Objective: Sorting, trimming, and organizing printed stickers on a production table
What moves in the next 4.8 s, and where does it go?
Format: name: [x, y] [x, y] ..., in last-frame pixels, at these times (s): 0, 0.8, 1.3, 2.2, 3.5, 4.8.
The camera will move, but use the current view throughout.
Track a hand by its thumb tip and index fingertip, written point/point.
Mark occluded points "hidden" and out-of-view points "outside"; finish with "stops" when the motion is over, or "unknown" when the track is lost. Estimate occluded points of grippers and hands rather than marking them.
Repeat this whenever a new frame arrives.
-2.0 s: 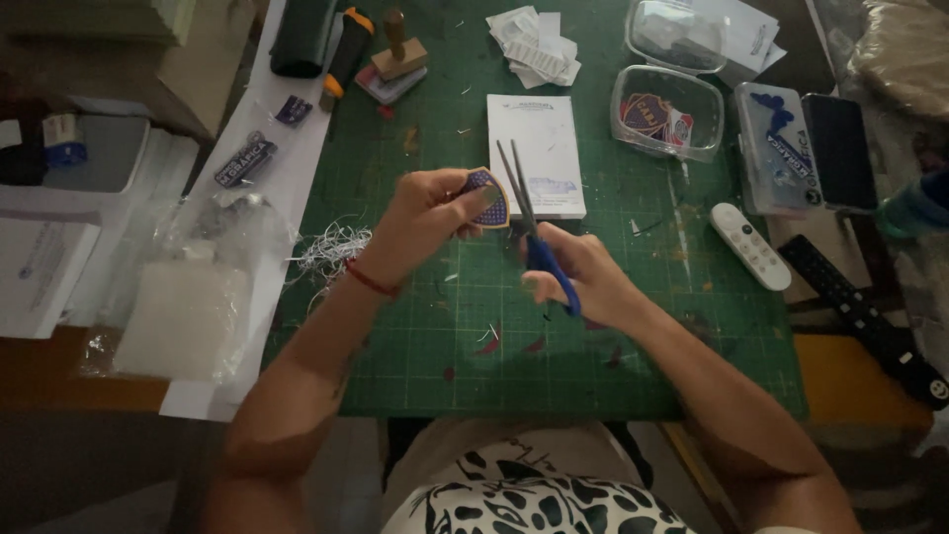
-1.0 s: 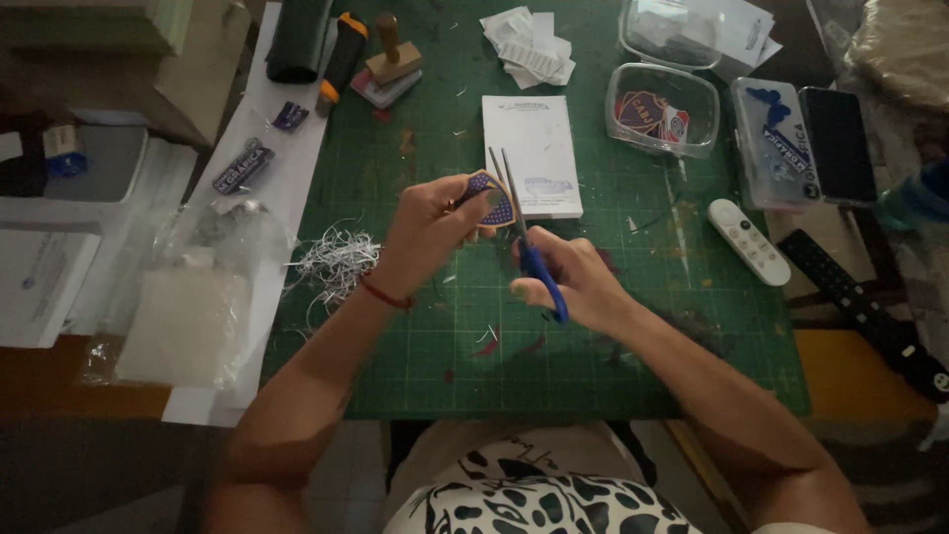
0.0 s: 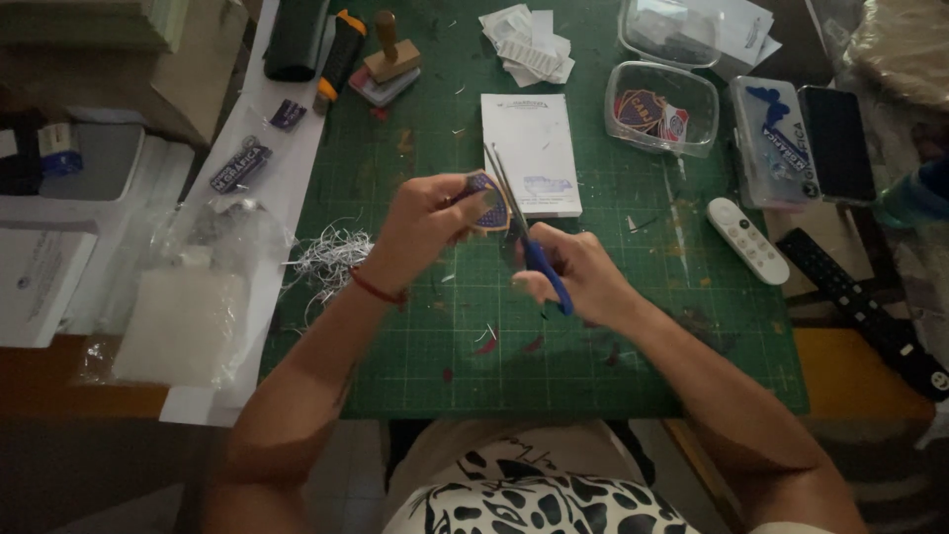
blue-handled scissors: [526, 240] [574, 205] [524, 242] [524, 240] [525, 237] [514, 255]
blue and gold shield sticker: [488, 203] [520, 236] [485, 196] [489, 200] [487, 198] [473, 206]
left hand: [484, 200]/[484, 215] [524, 238]/[534, 224] [491, 204]/[484, 219] [496, 206]/[488, 220] [495, 205]/[488, 219] [472, 216]/[470, 224]
right hand: [510, 285]/[520, 276] [541, 232]/[542, 235] [503, 288]/[512, 268] [500, 290]/[517, 267] [505, 282]/[518, 268] [504, 304]/[511, 283]

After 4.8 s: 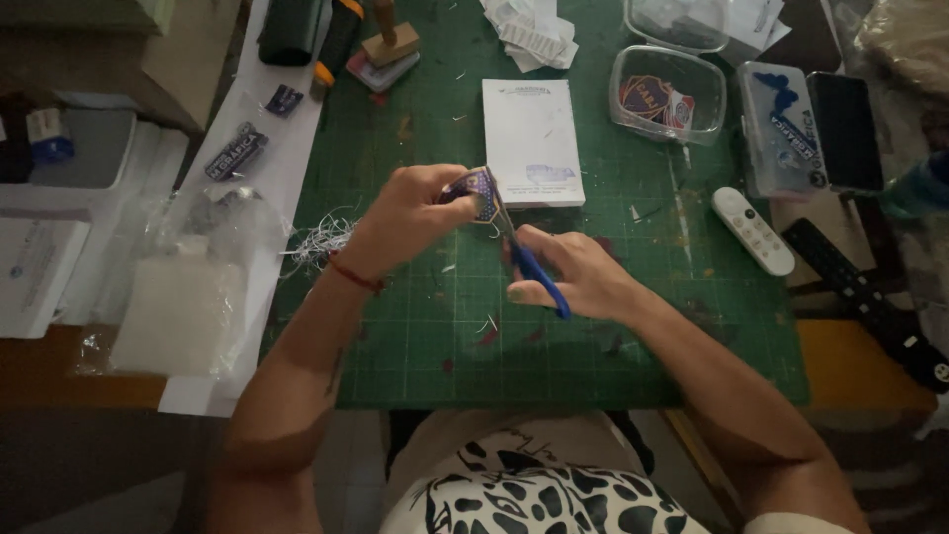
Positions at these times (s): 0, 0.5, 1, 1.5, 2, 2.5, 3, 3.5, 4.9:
blue-handled scissors: [516, 245] [516, 245] [517, 245] [520, 243] [522, 241] [524, 239] [531, 238] [532, 238] [531, 228]
blue and gold shield sticker: [474, 194] [474, 200] [476, 200] [477, 197] [483, 198] [490, 199] [503, 204] [506, 205] [504, 194]
left hand: [474, 205]/[472, 213] [476, 208]/[477, 217] [480, 208]/[478, 221] [478, 208]/[476, 215] [490, 208]/[482, 220] [492, 212]/[480, 225] [508, 212]/[495, 234] [503, 212]/[492, 236] [499, 202]/[504, 224]
right hand: [506, 295]/[513, 273] [507, 295]/[511, 274] [505, 297]/[508, 277] [504, 290]/[520, 277] [507, 289]/[520, 276] [508, 288]/[513, 273] [516, 288]/[508, 265] [518, 292]/[509, 272] [508, 273]/[520, 273]

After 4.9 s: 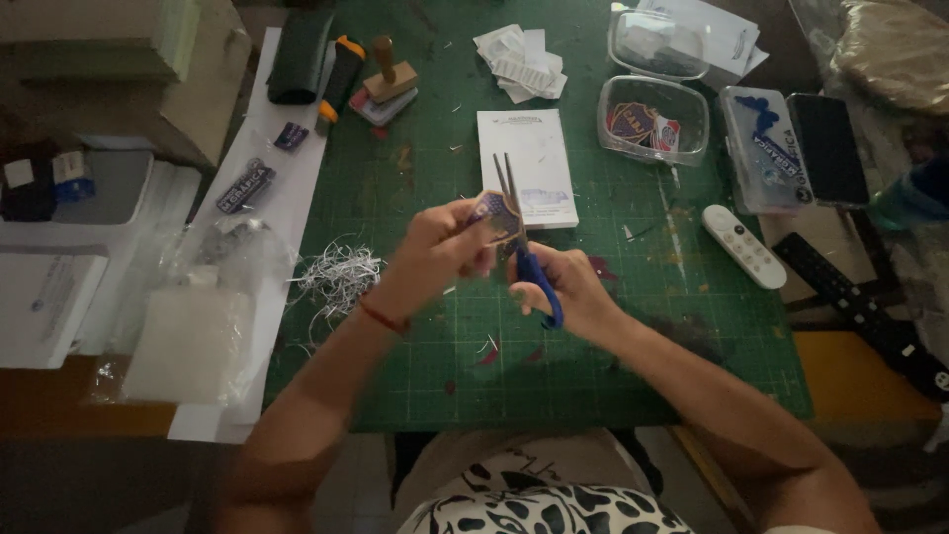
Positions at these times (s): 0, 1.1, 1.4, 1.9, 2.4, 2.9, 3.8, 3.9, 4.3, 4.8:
blue-handled scissors: [523, 249] [510, 266] [510, 263] [511, 265] [511, 263] [521, 254] [523, 248] [521, 248] [524, 254] [517, 261]
blue and gold shield sticker: [497, 218] [475, 243] [475, 244] [475, 246] [474, 244] [480, 255] [463, 192] [470, 196] [469, 200] [482, 212]
left hand: [492, 226]/[497, 246] [474, 243]/[483, 250] [475, 245]/[484, 247] [479, 246]/[484, 256] [478, 245]/[485, 255] [480, 252]/[486, 260] [477, 204]/[476, 206] [486, 218]/[496, 215] [473, 214]/[475, 230] [490, 220]/[472, 254]
right hand: [503, 293]/[515, 293] [496, 311]/[502, 296] [498, 315]/[504, 295] [496, 313]/[501, 298] [498, 313]/[513, 301] [507, 290]/[516, 293] [512, 285]/[505, 285] [515, 291]/[504, 290] [511, 296]/[499, 281] [497, 311]/[501, 286]

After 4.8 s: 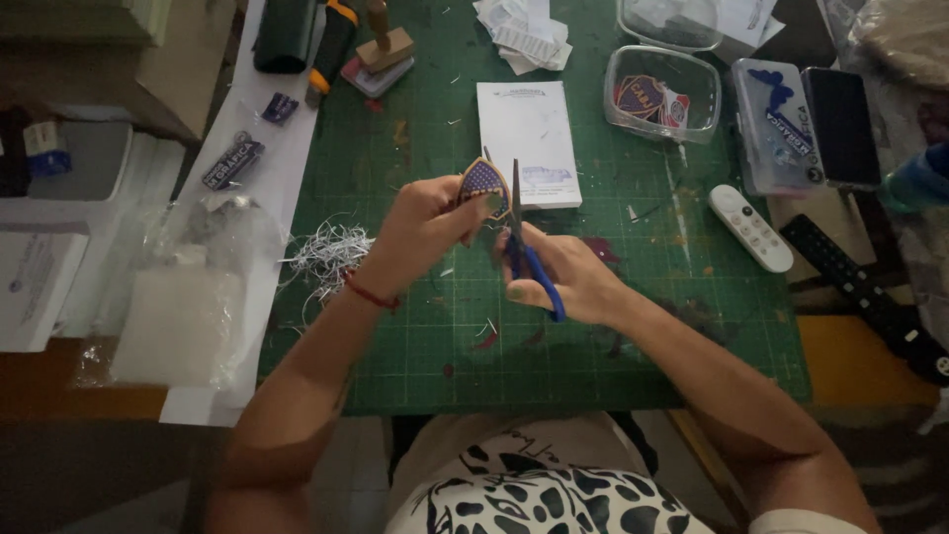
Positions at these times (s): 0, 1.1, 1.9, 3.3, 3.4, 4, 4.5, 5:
blue and gold shield sticker: [483, 190] [486, 191] [486, 196] [485, 202] [484, 203] [485, 204] [485, 210] [479, 208]
left hand: [491, 199]/[472, 235] [494, 201]/[475, 247] [497, 205]/[468, 253] [492, 219]/[474, 244] [491, 217]/[471, 245] [491, 222]/[469, 249] stops
right hand: [499, 294]/[502, 268] [503, 288]/[508, 270] [500, 291]/[509, 269] [499, 295]/[520, 276] [501, 292]/[516, 276] stops

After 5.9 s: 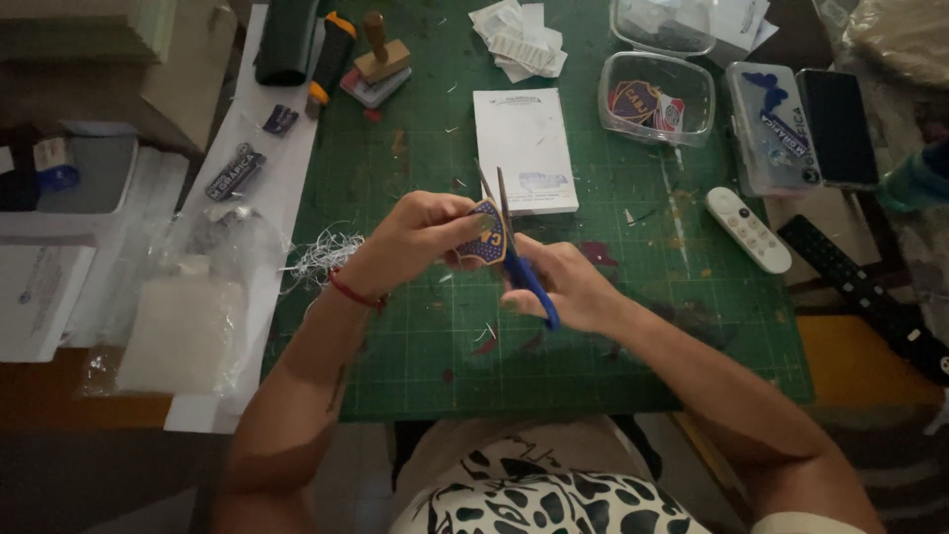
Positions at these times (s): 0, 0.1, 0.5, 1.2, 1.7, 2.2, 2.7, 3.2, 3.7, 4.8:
blue-handled scissors: [513, 255] [513, 255] [513, 254] [512, 258] [514, 257] [516, 249] [523, 239] [520, 269] [543, 270] [528, 267]
blue and gold shield sticker: [480, 234] [481, 234] [479, 234] [475, 246] [471, 248] [469, 259] [458, 216] [374, 150] [446, 181] [636, 107]
left hand: [489, 218]/[494, 241] [487, 218]/[495, 241] [486, 217]/[486, 243] [484, 228]/[488, 256] [480, 230]/[480, 257] [481, 241]/[483, 267] [476, 197]/[485, 214] [372, 129]/[379, 158] [438, 171]/[448, 172] [488, 211]/[500, 204]
right hand: [491, 302]/[507, 285] [490, 301]/[505, 286] [495, 302]/[515, 289] [499, 310]/[510, 292] [501, 310]/[517, 295] [504, 289]/[516, 288] [516, 282]/[513, 279] [528, 317]/[524, 276] [567, 315]/[551, 226] unknown

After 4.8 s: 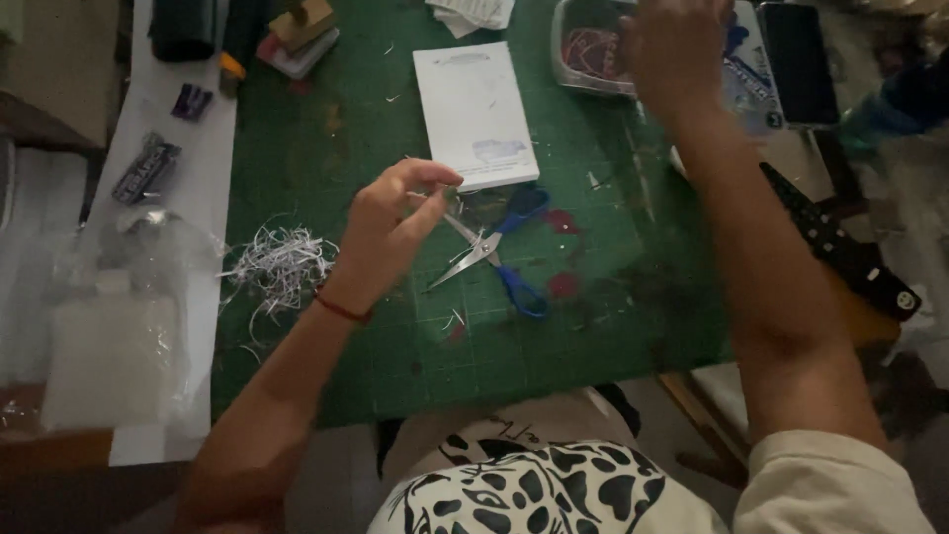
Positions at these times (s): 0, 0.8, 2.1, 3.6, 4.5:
blue-handled scissors: [494, 249] [503, 250] [538, 228] [582, 228] [582, 228]
left hand: [444, 191]/[457, 182] [473, 243]/[471, 242] [341, 186]/[360, 190] [285, 169]/[316, 154] [334, 185]/[351, 178]

